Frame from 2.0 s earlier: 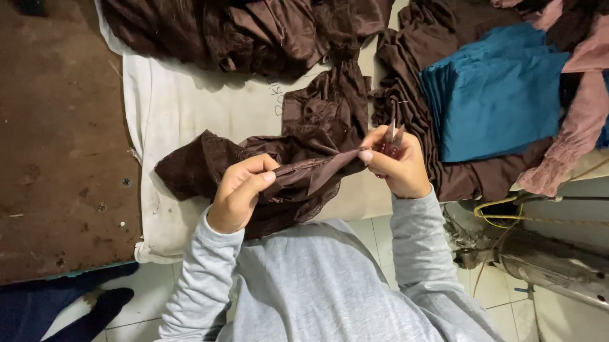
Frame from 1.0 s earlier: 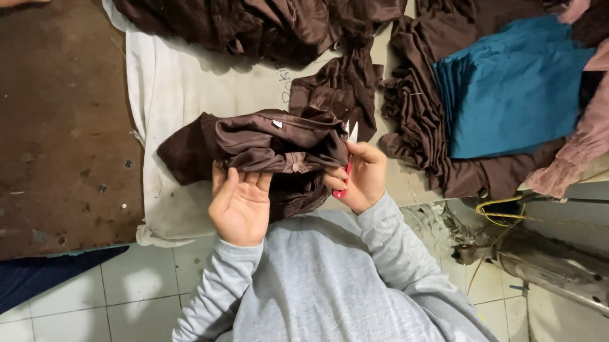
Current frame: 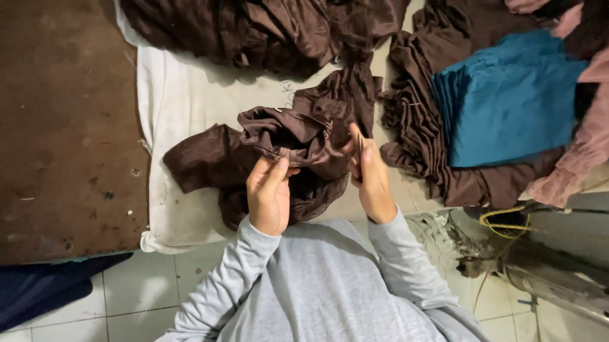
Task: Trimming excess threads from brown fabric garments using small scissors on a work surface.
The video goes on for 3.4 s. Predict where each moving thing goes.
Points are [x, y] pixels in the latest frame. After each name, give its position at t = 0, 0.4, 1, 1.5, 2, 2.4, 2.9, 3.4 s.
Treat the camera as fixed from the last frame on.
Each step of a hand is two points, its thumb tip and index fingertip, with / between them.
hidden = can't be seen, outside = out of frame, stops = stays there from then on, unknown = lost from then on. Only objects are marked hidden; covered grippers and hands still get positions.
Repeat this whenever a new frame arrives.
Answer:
brown satin long-sleeved garment: [281, 150] [271, 150] [261, 155] [265, 153] [265, 151] [265, 152] [260, 155] [247, 155]
small red-handled thread snips: [361, 152] [318, 172] [305, 177] [315, 174] [302, 174] [297, 173] [307, 173] [289, 188]
left hand: [286, 159]/[289, 155] [277, 167]/[279, 162] [275, 181]/[275, 174] [263, 176]/[271, 177] [270, 171]/[278, 175] [273, 169]/[282, 173] [273, 171]/[283, 172] [276, 195]/[271, 173]
right hand: [369, 148]/[346, 140] [303, 175]/[299, 161] [288, 180]/[286, 172] [297, 182]/[296, 162] [295, 175]/[294, 163] [298, 172]/[296, 164] [294, 171]/[293, 162] [276, 188]/[274, 185]

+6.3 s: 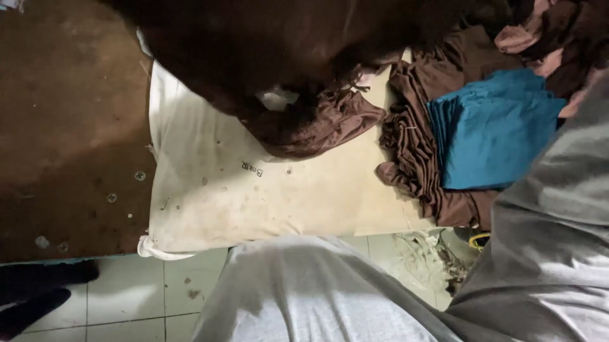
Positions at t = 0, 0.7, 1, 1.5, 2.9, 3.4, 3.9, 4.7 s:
brown satin long-sleeved garment: hidden [263, 141] [267, 156] [268, 150] [279, 140] [280, 141] [278, 139] [275, 133]
small red-handled thread snips: hidden hidden [356, 120] [363, 94] [384, 205] [405, 189] [329, 202] [394, 181]

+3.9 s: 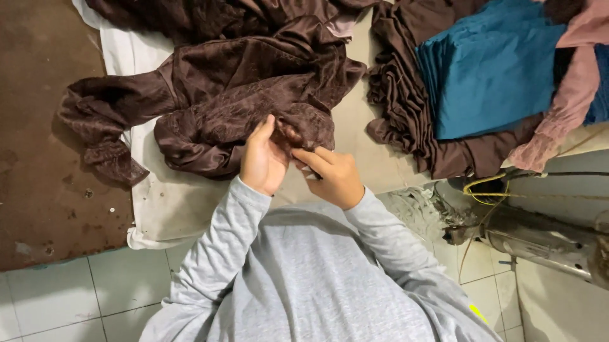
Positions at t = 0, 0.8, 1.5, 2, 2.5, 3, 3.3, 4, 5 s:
brown satin long-sleeved garment: [243, 105] [238, 99] [241, 106] [242, 99] [251, 97] [231, 94] [238, 109] [239, 108] [244, 105]
small red-handled thread snips: [309, 169] [379, 139] [334, 164] [334, 163] [336, 120] [309, 133] [331, 134] [328, 167] [329, 144]
left hand: [273, 113]/[279, 120] [223, 111]/[235, 121] [228, 119]/[236, 125] [303, 153]/[301, 155] [199, 109]/[204, 107] [280, 146]/[255, 99] [287, 174]/[292, 167] [294, 160]/[301, 157] [209, 178]/[205, 187]
right hand: [297, 163]/[293, 151] [358, 139]/[369, 125] [329, 112]/[333, 131] [321, 114]/[325, 135] [315, 109]/[311, 116] [275, 138]/[276, 137] [295, 136]/[296, 136] [308, 174]/[297, 175] [307, 140]/[310, 142]

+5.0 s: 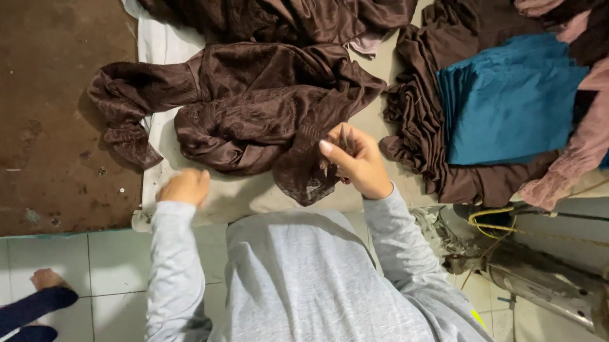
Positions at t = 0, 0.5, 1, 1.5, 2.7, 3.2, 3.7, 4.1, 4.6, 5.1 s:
brown satin long-sleeved garment: [266, 105] [261, 106] [268, 97] [265, 100] [277, 97] [273, 100] [268, 105] [261, 109] stops
small red-handled thread snips: [344, 152] [365, 149] [343, 159] [354, 160] [358, 177] [349, 180] [341, 141] [351, 138] [335, 157] [358, 148]
left hand: [220, 172]/[215, 180] [273, 150]/[271, 143] [286, 169]/[276, 124] [300, 161]/[303, 160] [326, 166]/[333, 166] [316, 155]/[322, 157] [200, 200]/[199, 218] [290, 155]/[292, 150] [285, 149]/[288, 149] [305, 155]/[308, 154]
right hand: [322, 146]/[325, 148] [351, 129]/[351, 136] [323, 157]/[320, 155] [335, 161]/[330, 162] [332, 185]/[322, 184] [326, 205]/[312, 172] [315, 124]/[317, 132] [330, 116]/[326, 124] [293, 164]/[310, 129] [330, 131]/[325, 135]

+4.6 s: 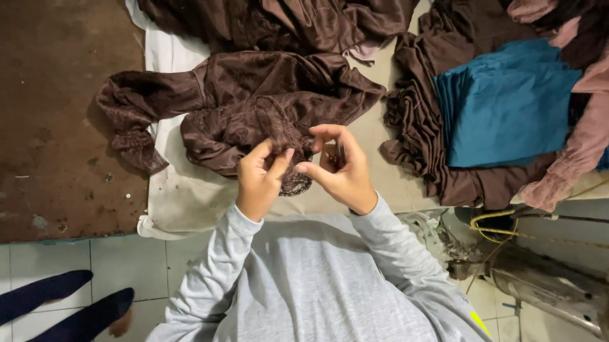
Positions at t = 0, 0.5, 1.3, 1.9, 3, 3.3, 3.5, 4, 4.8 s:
brown satin long-sleeved garment: [266, 109] [267, 107] [282, 103] [273, 103] [264, 111] [265, 113] [264, 110] [264, 111] [280, 110]
small red-handled thread snips: [339, 157] [361, 147] [361, 162] [334, 161] [374, 138] [339, 154] [358, 144] [364, 138] [371, 160]
left hand: [290, 149]/[293, 149] [310, 154]/[312, 153] [326, 155]/[331, 160] [313, 143]/[306, 131] [270, 131]/[279, 133] [290, 136]/[295, 134] [274, 144]/[268, 131] [305, 157]/[307, 153] [227, 153]/[213, 149]
right hand: [298, 164]/[314, 129] [333, 131]/[329, 135] [340, 150]/[334, 138] [310, 163]/[314, 155] [348, 138]/[350, 131] [316, 138]/[321, 137] [342, 116]/[346, 124] [357, 103]/[361, 119] [364, 156]/[372, 140]

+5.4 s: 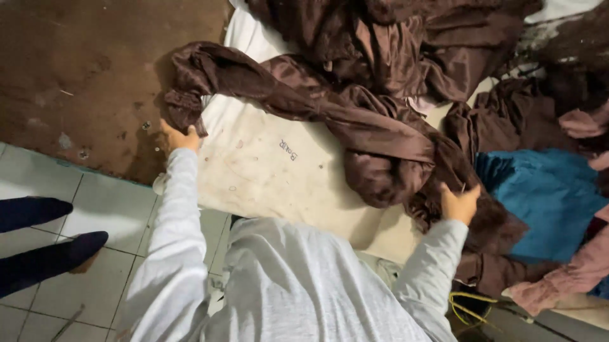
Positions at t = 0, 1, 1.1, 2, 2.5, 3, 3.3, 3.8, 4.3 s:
brown satin long-sleeved garment: [357, 128] [366, 134] [371, 135] [373, 140] [375, 138] [377, 136] [389, 143] [390, 143] [366, 134]
small red-handled thread snips: hidden [341, 164] [349, 166] [345, 178] [372, 176] [379, 179] [381, 179] [380, 179] [356, 174]
left hand: [193, 126]/[164, 118] [290, 145]/[281, 127] [278, 137]/[277, 134] [272, 123]/[296, 121] [267, 126]/[287, 116] [248, 147]/[264, 138] [269, 148]/[285, 102] [265, 153]/[281, 101] [110, 92]/[141, 95]
right hand: [441, 182]/[469, 180] [337, 142]/[335, 144] [345, 144]/[343, 147] [338, 156]/[333, 159] [361, 160]/[358, 157] [384, 148]/[365, 155] [388, 145]/[373, 158] [386, 144]/[371, 164] [345, 174]/[356, 167]

